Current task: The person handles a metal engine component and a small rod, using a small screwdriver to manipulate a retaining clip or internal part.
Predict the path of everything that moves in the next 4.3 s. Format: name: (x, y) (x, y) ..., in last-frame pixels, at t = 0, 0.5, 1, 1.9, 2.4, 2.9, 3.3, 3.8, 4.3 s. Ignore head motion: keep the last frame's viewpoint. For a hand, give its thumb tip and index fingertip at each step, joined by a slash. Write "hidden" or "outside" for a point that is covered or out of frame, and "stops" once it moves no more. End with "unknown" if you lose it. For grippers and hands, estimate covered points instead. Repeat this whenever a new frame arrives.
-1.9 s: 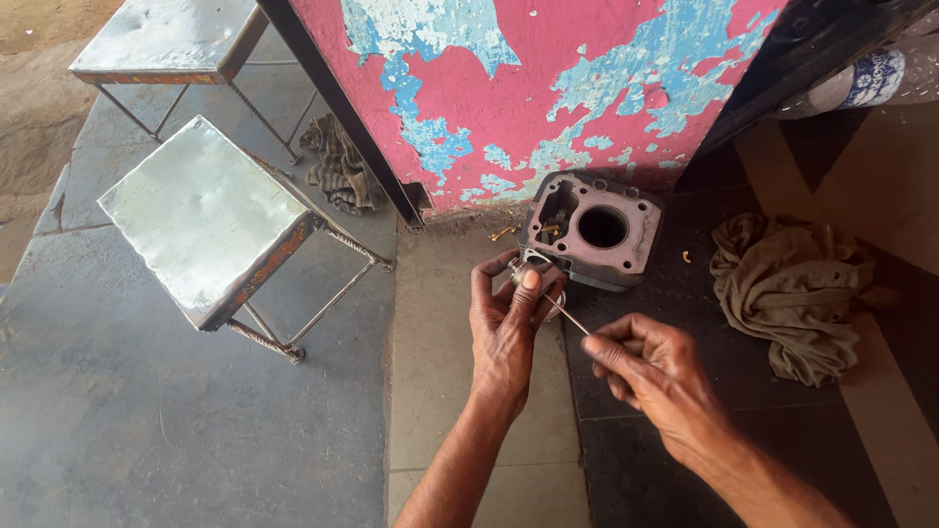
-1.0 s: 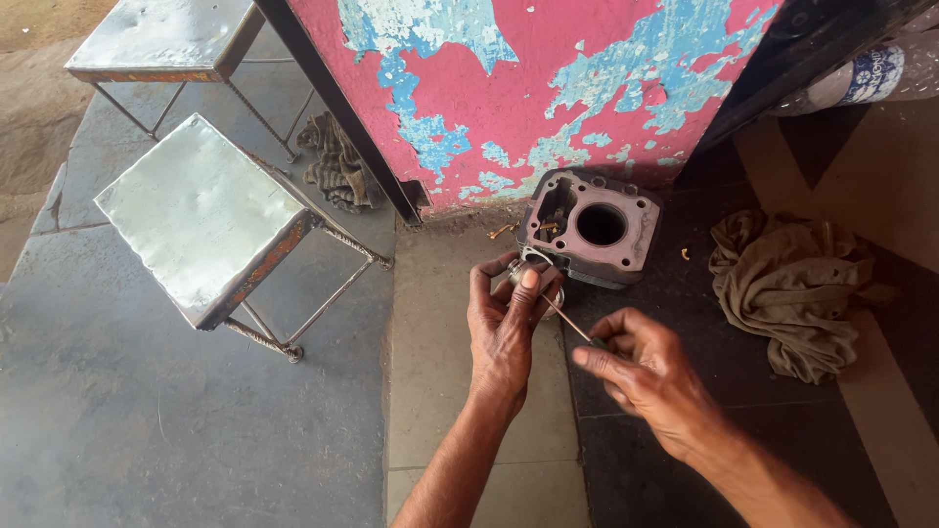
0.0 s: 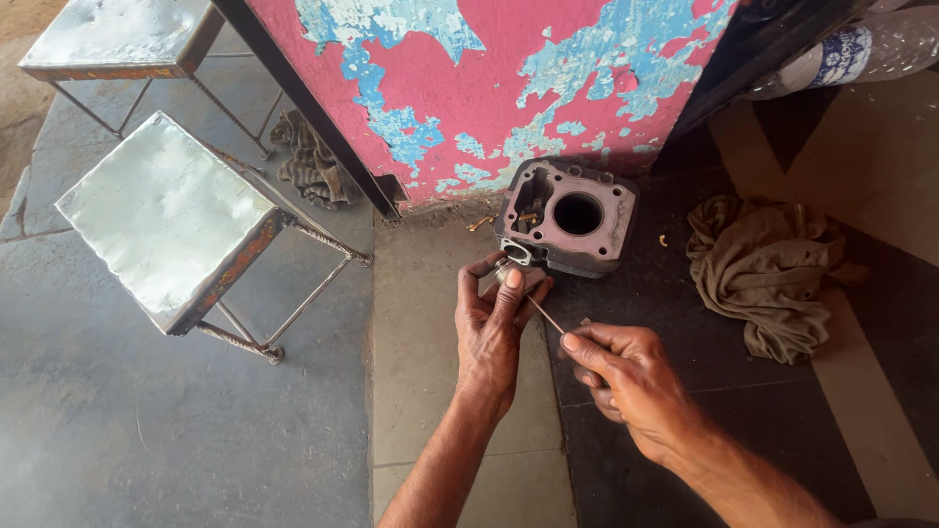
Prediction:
small metal engine component (chain tensioner): (522, 279) (521, 272) (508, 277) (577, 289) (582, 295) (589, 291) (578, 289) (522, 286) (500, 284)
green-handled screwdriver: (566, 336) (568, 332) (565, 340) (595, 434) (595, 434) (595, 434) (595, 434) (595, 434) (606, 314)
left hand: (512, 271)/(508, 258) (509, 270)/(506, 248) (482, 265)/(488, 247) (564, 285)/(572, 268) (557, 281)/(560, 271) (548, 272)/(554, 263) (564, 281)/(555, 258) (492, 273)/(500, 265) (473, 274)/(482, 268)
right hand: (569, 341)/(564, 358) (567, 338)/(565, 356) (562, 348)/(561, 364) (587, 310)/(578, 290) (595, 310)/(588, 289) (607, 298)/(596, 285) (598, 293)/(583, 288) (597, 421)/(599, 374) (610, 340)/(593, 327)

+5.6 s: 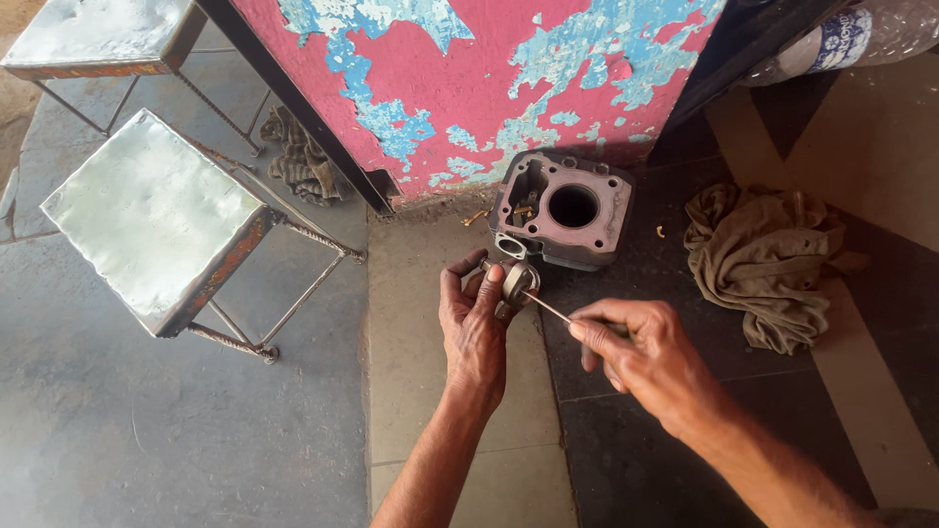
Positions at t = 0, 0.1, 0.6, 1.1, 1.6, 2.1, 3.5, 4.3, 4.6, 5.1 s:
small metal engine component (chain tensioner): (512, 283) (513, 282) (515, 281) (511, 275) (513, 276) (515, 269) (507, 265) stops
green-handled screwdriver: (577, 324) (576, 324) (570, 329) (570, 322) (572, 325) (579, 326) (566, 312) (568, 305) (568, 322) (564, 320)
right hand: (576, 328)/(569, 334) (576, 331)/(568, 334) (566, 336)/(564, 350) (572, 334)/(577, 340) (568, 336)/(576, 336) (571, 336)/(583, 337) (566, 316)/(571, 321) (558, 317)/(567, 316) (575, 307)/(568, 329) (573, 315)/(564, 330)

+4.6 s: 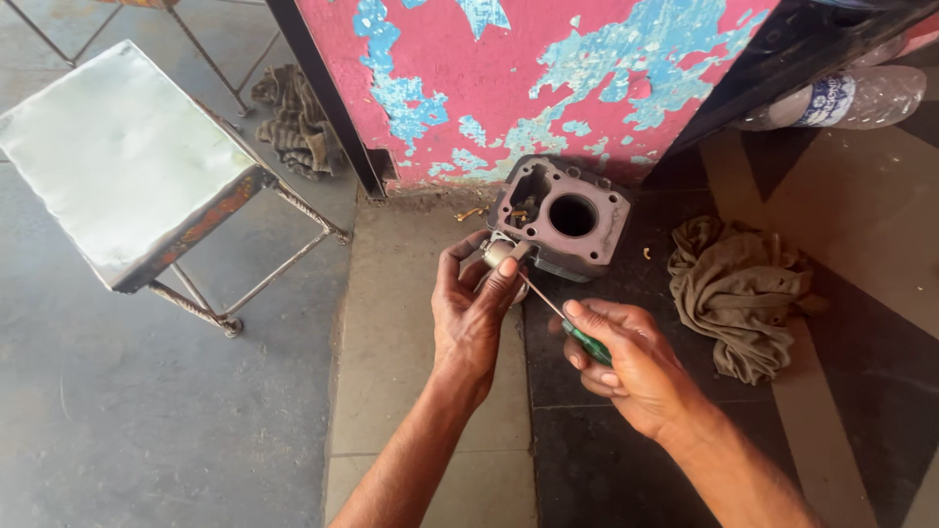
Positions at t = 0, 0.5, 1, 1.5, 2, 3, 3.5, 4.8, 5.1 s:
small metal engine component (chain tensioner): (503, 254) (506, 258) (518, 258) (515, 262) (517, 263) (519, 260) (526, 254) stops
left hand: (509, 262)/(487, 236) (513, 266)/(491, 238) (522, 267)/(503, 240) (522, 268)/(502, 242) (523, 270)/(506, 246) (523, 266)/(513, 237) (526, 262)/(516, 231) stops
right hand: (574, 313)/(562, 334) (571, 320)/(560, 334) (586, 314)/(569, 338) (579, 329)/(575, 331) (567, 331)/(582, 325) (566, 336)/(573, 331) (567, 330)/(576, 328) (567, 327)/(577, 331) (568, 331)/(572, 335)

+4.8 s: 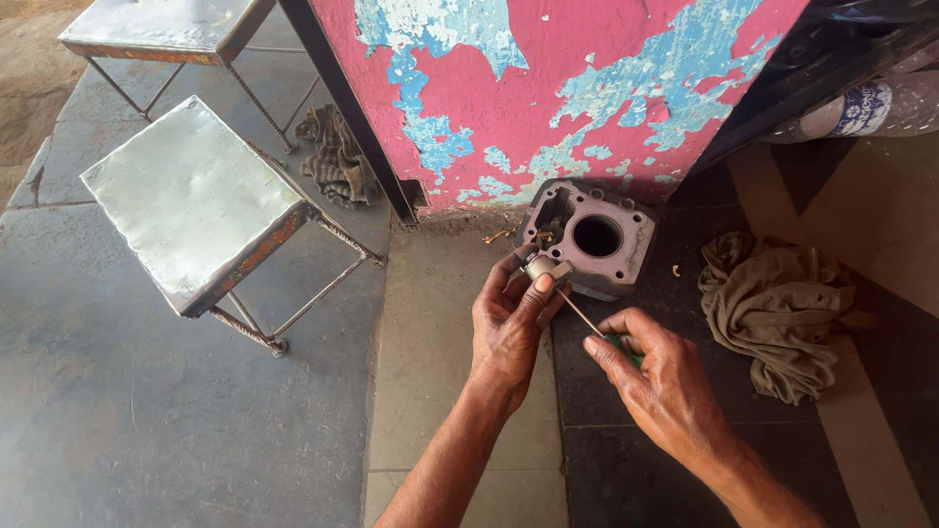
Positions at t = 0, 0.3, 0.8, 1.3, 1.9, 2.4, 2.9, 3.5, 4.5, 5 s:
small metal engine component (chain tensioner): (546, 271) (547, 272) (548, 276) (548, 276) (547, 276) (548, 277) (545, 278) (530, 274) (569, 296) (573, 296)
green-handled screwdriver: (603, 337) (603, 338) (592, 338) (593, 339) (593, 339) (597, 338) (600, 340) (593, 439) stops
left hand: (549, 277)/(537, 247) (550, 279)/(539, 248) (554, 284)/(538, 250) (552, 284)/(536, 252) (550, 283)/(534, 249) (553, 283)/(535, 250) (542, 281)/(530, 255) (516, 272)/(512, 253) (558, 293)/(556, 279) (564, 295)/(562, 280)
right hand: (588, 343)/(599, 347) (590, 346)/(595, 351) (593, 348)/(582, 355) (586, 345)/(579, 352) (586, 345)/(583, 360) (582, 343)/(590, 357) (588, 349)/(594, 354) (598, 388)/(593, 369) (597, 319)/(592, 305) (600, 323)/(589, 309)

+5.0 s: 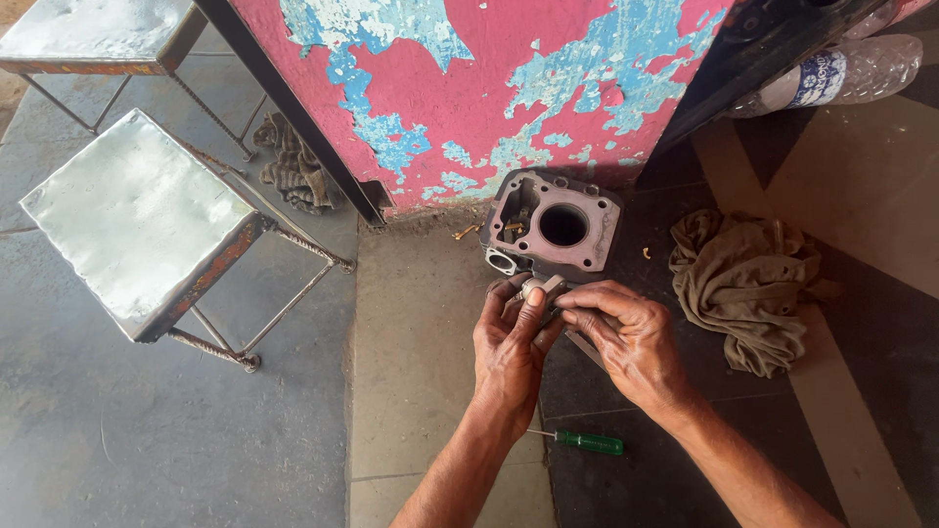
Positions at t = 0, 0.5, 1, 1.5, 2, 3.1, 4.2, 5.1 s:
left hand: (532, 291)/(532, 276) (537, 293)/(530, 272) (539, 294)/(527, 273) (544, 297)/(526, 278) (548, 298)/(528, 277) (541, 298)/(525, 274) (544, 296)/(531, 273) (550, 299)/(533, 274)
right hand: (571, 317)/(559, 304) (572, 312)/(564, 299) (561, 325)/(560, 300) (562, 322)/(564, 299) (565, 317)/(561, 300) (562, 317)/(567, 314) (570, 307)/(562, 327) (585, 294)/(572, 337)

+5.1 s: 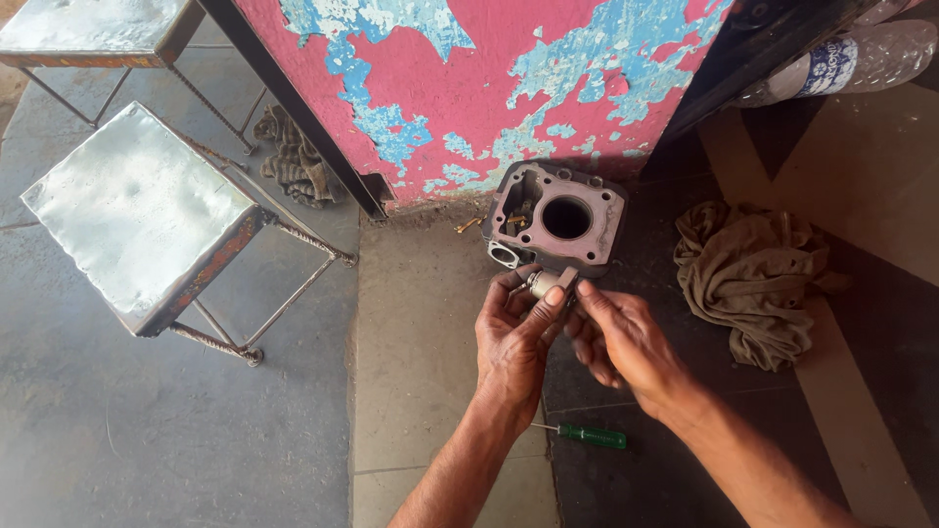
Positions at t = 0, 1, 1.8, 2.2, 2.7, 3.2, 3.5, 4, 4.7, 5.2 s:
small metal engine component (chain tensioner): (553, 286) (554, 286) (568, 291) (518, 274) (496, 274) (501, 274) (501, 272) (500, 267) stops
green-handled screwdriver: (572, 431) (572, 431) (572, 431) (572, 431) (589, 317) (586, 316) (588, 313) (584, 312) (581, 322) (571, 319)
left hand: (554, 292)/(537, 267) (555, 294)/(539, 268) (571, 305)/(540, 253) (502, 269)/(504, 252) (482, 268)/(483, 252) (486, 269)/(490, 253) (486, 269)/(488, 252) (496, 271)/(485, 245) (498, 271)/(484, 238) (499, 270)/(490, 236)
right hand: (589, 288)/(576, 331) (575, 304)/(576, 310) (596, 299)/(572, 308) (577, 441)/(576, 380) (589, 348)/(582, 336) (579, 328)/(571, 304) (582, 324)/(574, 303) (581, 323)/(583, 316) (579, 310)/(580, 337) (574, 322)/(570, 345)

